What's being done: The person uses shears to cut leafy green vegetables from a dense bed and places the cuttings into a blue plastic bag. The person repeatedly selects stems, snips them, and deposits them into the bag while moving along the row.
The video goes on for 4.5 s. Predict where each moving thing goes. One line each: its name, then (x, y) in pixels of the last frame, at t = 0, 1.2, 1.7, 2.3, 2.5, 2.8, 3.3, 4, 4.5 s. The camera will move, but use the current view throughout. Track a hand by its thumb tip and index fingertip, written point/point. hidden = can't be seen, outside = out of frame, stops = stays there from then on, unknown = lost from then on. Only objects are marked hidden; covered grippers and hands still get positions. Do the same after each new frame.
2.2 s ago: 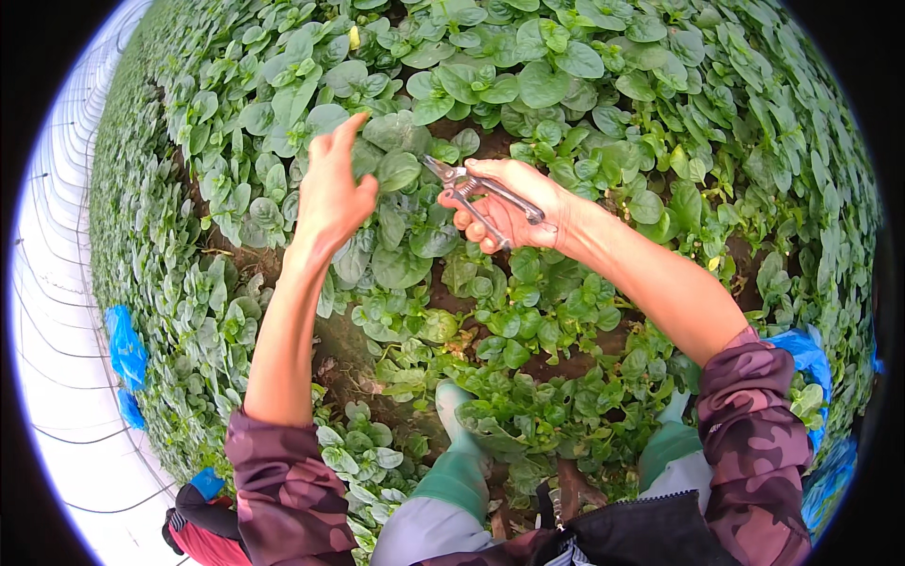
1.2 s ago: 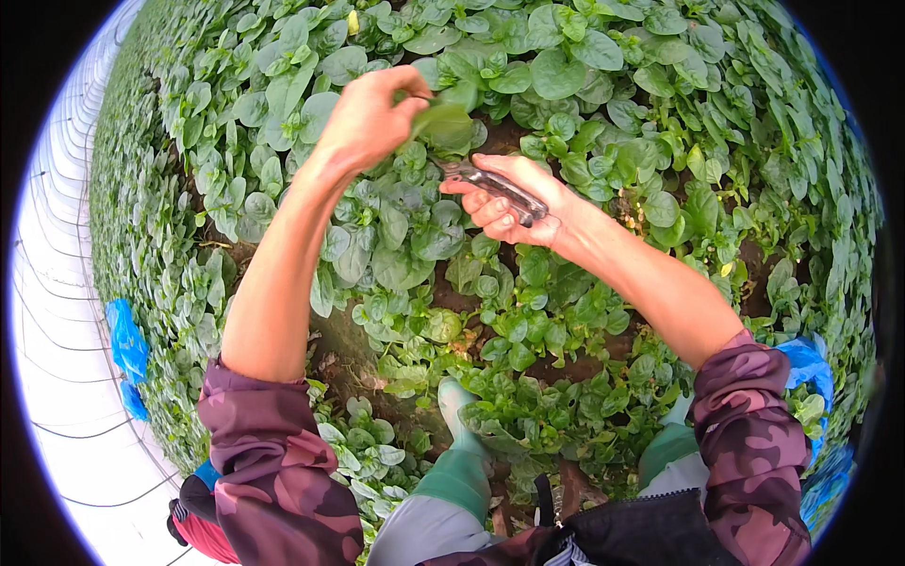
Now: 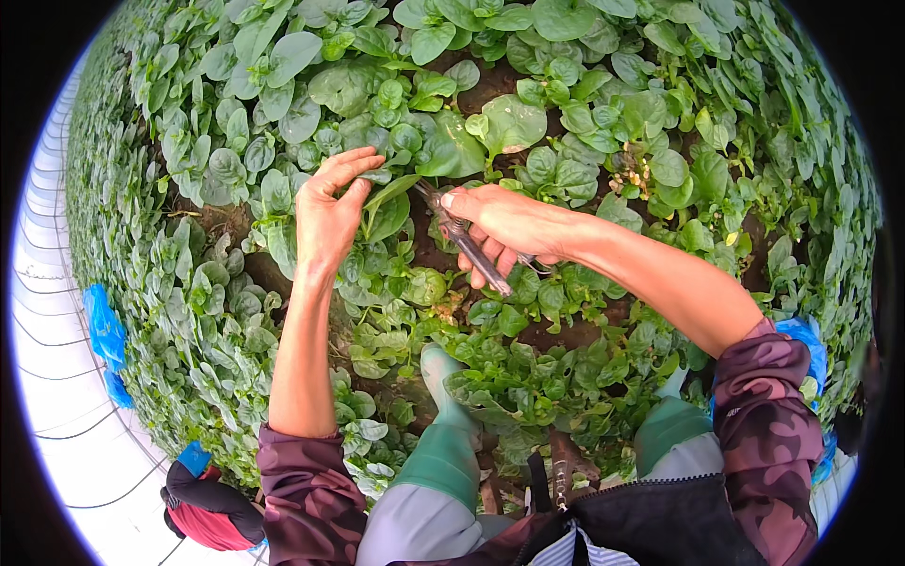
metal pruning shears: (457, 235) (419, 235) (417, 227) (442, 224) (435, 214) (381, 221) (350, 244) (383, 237) (371, 238)
bunch of leafy green cuttings: (385, 201) (356, 187) (347, 195) (309, 255) (302, 310) (304, 283) (307, 248) (287, 294) (340, 285)
left hand: (364, 185)/(381, 156) (366, 192)/(324, 157) (344, 199)/(326, 189) (303, 256)/(287, 240) (297, 310)/(287, 289) (312, 283)/(307, 199) (297, 278)/(272, 220) (285, 314)/(271, 278) (330, 299)/(328, 269)
right hand: (449, 197)/(460, 237) (398, 189)/(419, 231) (396, 191)/(416, 225) (436, 195)/(451, 231) (430, 184)/(443, 231) (366, 190)/(377, 235) (325, 217)/(359, 248) (354, 214)/(395, 245) (337, 221)/(376, 238)

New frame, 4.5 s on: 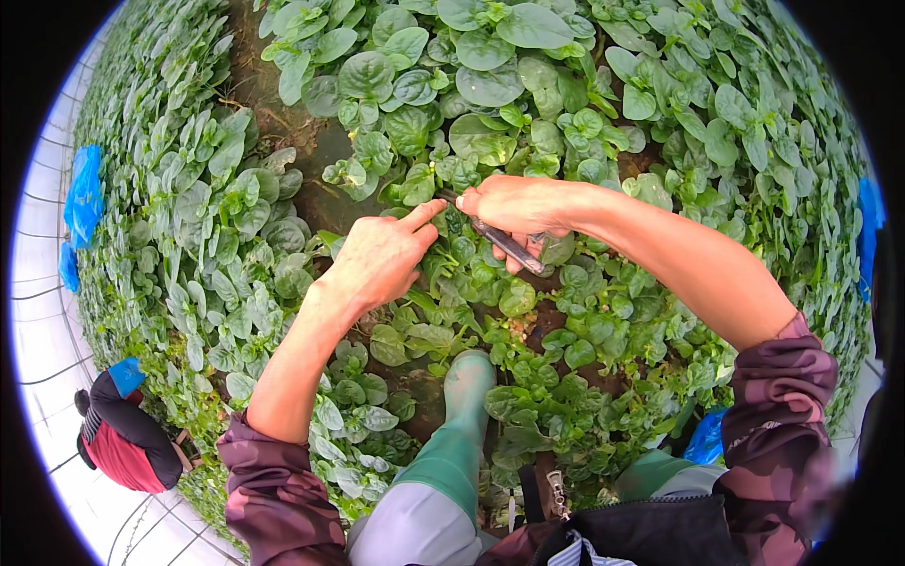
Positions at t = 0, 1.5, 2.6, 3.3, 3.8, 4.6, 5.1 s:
metal pruning shears: (491, 232) (425, 201) (421, 158) (413, 152) (403, 138) (438, 130) (420, 128)
bunch of leafy green cuttings: (421, 262) (378, 222) (344, 151) (332, 154) (348, 146) (364, 129) (358, 115)
left hand: (402, 271)/(417, 240) (359, 240)/(369, 186) (316, 169)/(328, 142) (315, 161)/(325, 126) (318, 148)/(329, 128) (337, 113)/(386, 59) (332, 120)/(357, 80)
right hand: (465, 199)/(491, 233) (403, 171)/(430, 208) (406, 120)/(412, 167) (398, 118)/(405, 157) (382, 107)/(388, 143) (433, 97)/(418, 141) (417, 96)/(396, 140)

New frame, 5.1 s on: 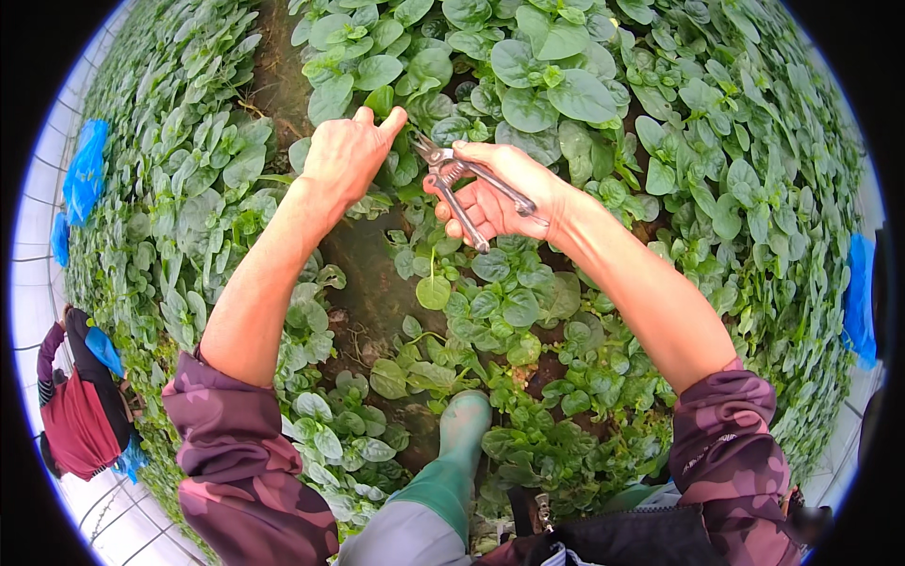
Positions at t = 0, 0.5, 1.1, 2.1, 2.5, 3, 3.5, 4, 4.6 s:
metal pruning shears: (454, 177) (462, 186) (470, 166) (456, 163) (449, 150) (683, 366) outside (657, 545) outside
blue plastic bag: (680, 472) (680, 472) (680, 472) (680, 472) (680, 472) (680, 472) (675, 483) (665, 443) (652, 475)
bunch of leafy green cuttings: (387, 149) (386, 147) (377, 140) (382, 126) (381, 125) (397, 216) (744, 532) (695, 526) (691, 498)
left hand: (359, 149)/(391, 112) (352, 151)/(384, 117) (351, 134)/(385, 105) (357, 116)/(397, 90) (358, 121)/(393, 91) (396, 282)/(428, 213) outside/(777, 548) (710, 553)/(725, 522) (646, 541)/(668, 531)
right hand: (454, 143)/(429, 186) (465, 153)/(437, 191) (478, 141)/(434, 154) (463, 127)/(434, 164) (448, 116)/(426, 150) (686, 399)/(685, 390) outside (657, 536)/(647, 537) outside

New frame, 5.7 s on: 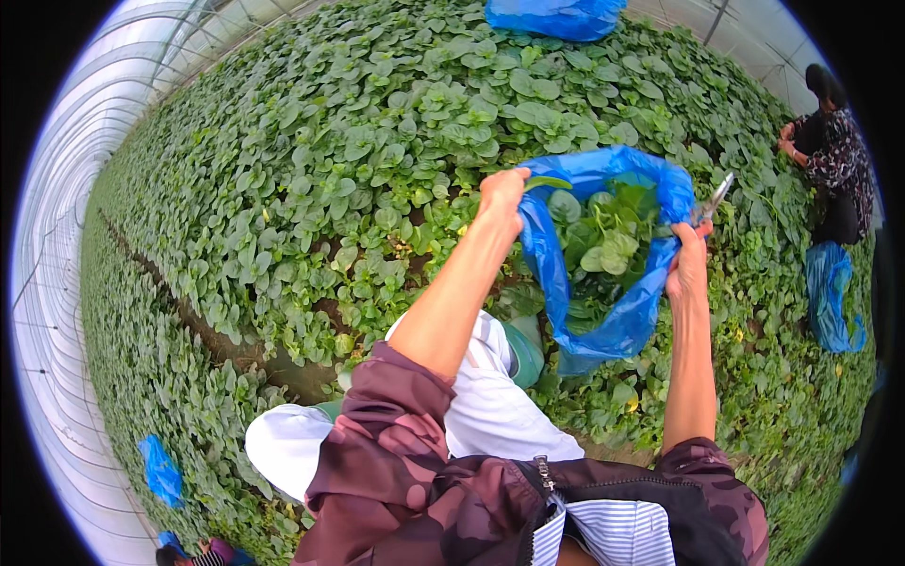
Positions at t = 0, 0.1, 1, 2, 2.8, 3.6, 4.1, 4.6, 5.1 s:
metal pruning shears: (707, 207) (684, 172) (486, 176) (640, 257) (616, 230) (617, 243) (620, 256) (603, 252) (592, 250)
blue plastic bag: (602, 252) (565, 231) (399, 207) (535, 213) stops
bunch of leafy green cuttings: hidden hidden hidden hidden (616, 174) (606, 202) (598, 209) (590, 216) (588, 214)
left hand: (520, 166)/(529, 170) (464, 143)/(473, 147) (312, 180)/(302, 185) (608, 207)/(614, 199) (600, 193)/(602, 189) (604, 187)/(607, 189) (588, 217)/(611, 226) (571, 210)/(584, 215) (570, 204)/(587, 213)
right hand: (672, 220)/(679, 215) (641, 186)/(643, 182) (488, 202)/(486, 207) (658, 257)/(627, 251) (630, 218)/(607, 223) (634, 236)/(606, 239) (635, 249)/(610, 262) (619, 241)/(594, 256) (603, 233)/(583, 251)

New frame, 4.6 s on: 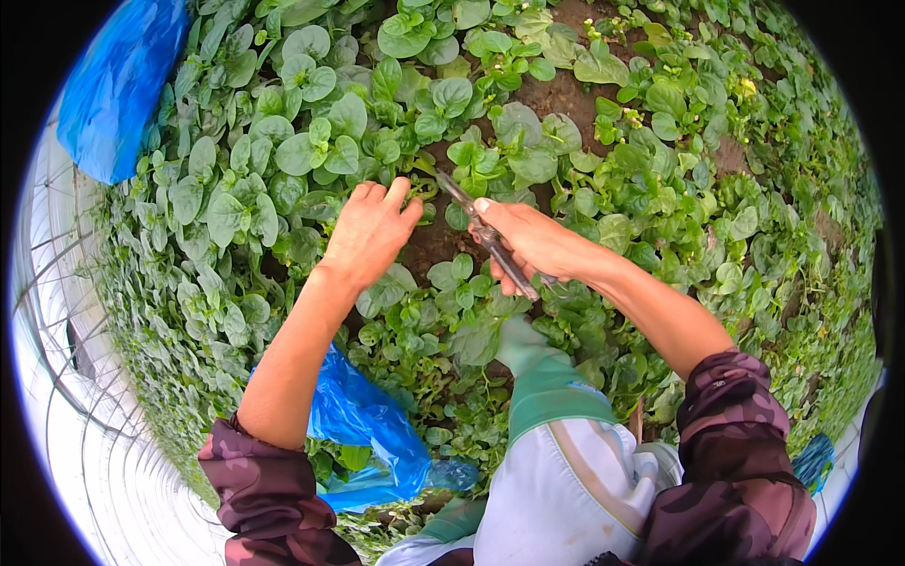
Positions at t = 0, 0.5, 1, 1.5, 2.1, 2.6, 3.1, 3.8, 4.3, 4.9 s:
metal pruning shears: (485, 232) (472, 232) (465, 220) (447, 217) (437, 196) (422, 219) (429, 197) (436, 244) (451, 225) (389, 197)
bunch of leafy green cuttings: (417, 191) (411, 199) (404, 233) (387, 218) (393, 203) (377, 218) (380, 220) (370, 225) (353, 237) (330, 183)
left hand: (390, 225)/(410, 202) (379, 226)/(408, 202) (371, 234)/(389, 218) (356, 217)/(368, 204) (361, 206)/(379, 180) (348, 216)/(356, 197) (349, 232)/(362, 212) (345, 263)/(358, 241) (330, 272)/(334, 242) (293, 196)/(304, 145)
right hand: (484, 198)/(482, 241) (454, 199)/(464, 240) (457, 181)/(457, 231) (433, 174)/(443, 224) (428, 156)/(425, 207) (403, 179)/(423, 228) (420, 154)/(418, 209) (404, 209)/(439, 254) (440, 188)/(451, 240) (378, 149)/(373, 206)

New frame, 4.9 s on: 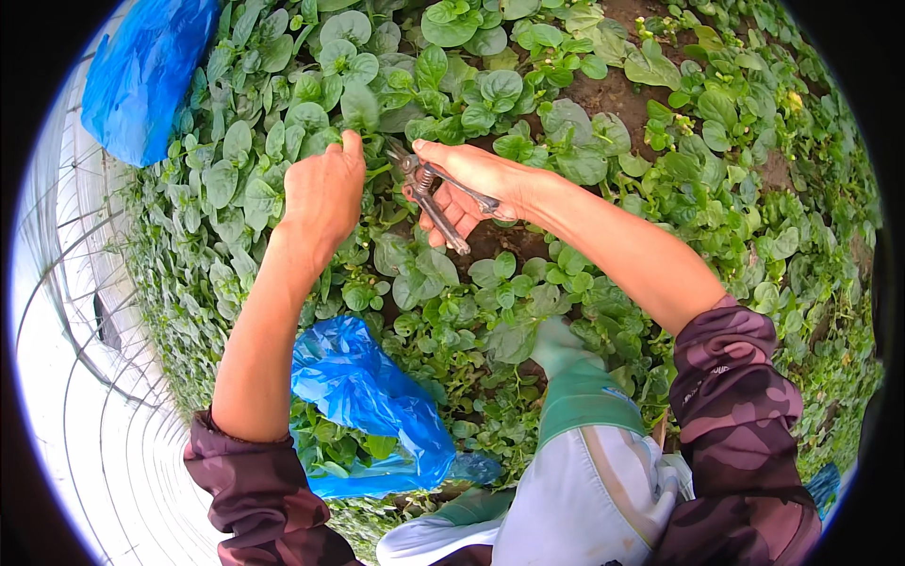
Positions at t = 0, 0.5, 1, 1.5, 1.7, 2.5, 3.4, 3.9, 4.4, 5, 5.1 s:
metal pruning shears: (431, 190) (430, 184) (445, 191) (439, 199) (434, 190) (482, 154) (479, 160) (455, 176) (508, 189) stops
bunch of leafy green cuttings: (369, 173) (367, 168) (360, 176) (355, 179) (366, 173) hidden (355, 178) (368, 204) (437, 193) (422, 187) (419, 186)
left hand: (331, 185)/(342, 133) (334, 188)/(342, 149) (329, 205)/(342, 168) (330, 207)/(339, 172) (336, 201)/(347, 166) (363, 144)/(379, 138) (327, 212)/(347, 168) (334, 227)/(349, 210) (392, 185)/(411, 161) (379, 203)/(402, 164) (377, 212)/(400, 170)
right hand: (420, 141)/(415, 199) (414, 141)/(414, 199) (430, 153)/(436, 210) (421, 158)/(431, 215) (411, 149)/(425, 201) (475, 111)/(450, 163) (476, 115)/(464, 172) (448, 133)/(440, 186) (503, 147)/(504, 201) (491, 139)/(493, 191) (498, 142)/(497, 194)

